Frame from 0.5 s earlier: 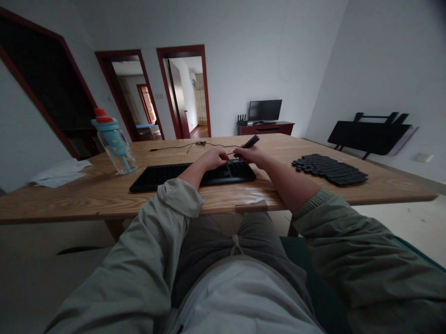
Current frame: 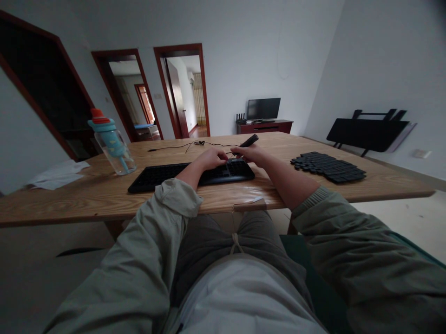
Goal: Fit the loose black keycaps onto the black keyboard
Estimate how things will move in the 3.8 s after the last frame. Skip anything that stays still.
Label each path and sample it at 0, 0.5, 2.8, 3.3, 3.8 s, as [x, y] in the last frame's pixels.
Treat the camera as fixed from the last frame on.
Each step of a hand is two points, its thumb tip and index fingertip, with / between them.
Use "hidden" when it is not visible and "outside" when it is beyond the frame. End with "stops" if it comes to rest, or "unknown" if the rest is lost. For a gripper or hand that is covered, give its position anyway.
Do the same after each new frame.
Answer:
long black spacebar keycap: [247, 142] [246, 143] [235, 136] [225, 137] [217, 138]
left hand: [224, 162]/[228, 162] [224, 163]/[227, 162] [217, 153]/[217, 155] [214, 158]/[215, 160] [216, 158]/[217, 159]
right hand: [231, 150]/[235, 153] [230, 151]/[235, 155] [222, 137]/[223, 150] [217, 140]/[218, 147] [211, 142]/[213, 148]

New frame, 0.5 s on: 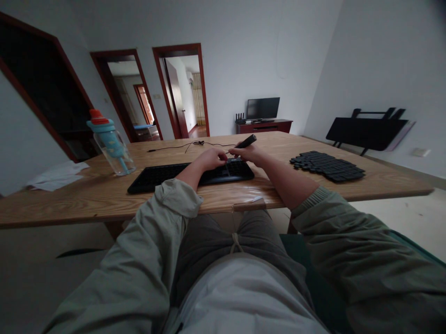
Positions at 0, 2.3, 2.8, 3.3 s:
long black spacebar keycap: [245, 143] [234, 136] [225, 137] [216, 138]
left hand: [224, 163]/[227, 162] [216, 153]/[217, 155] [214, 158]/[215, 160] [215, 158]/[216, 159]
right hand: [230, 151]/[234, 154] [221, 137]/[223, 150] [216, 140]/[218, 147] [211, 142]/[212, 148]

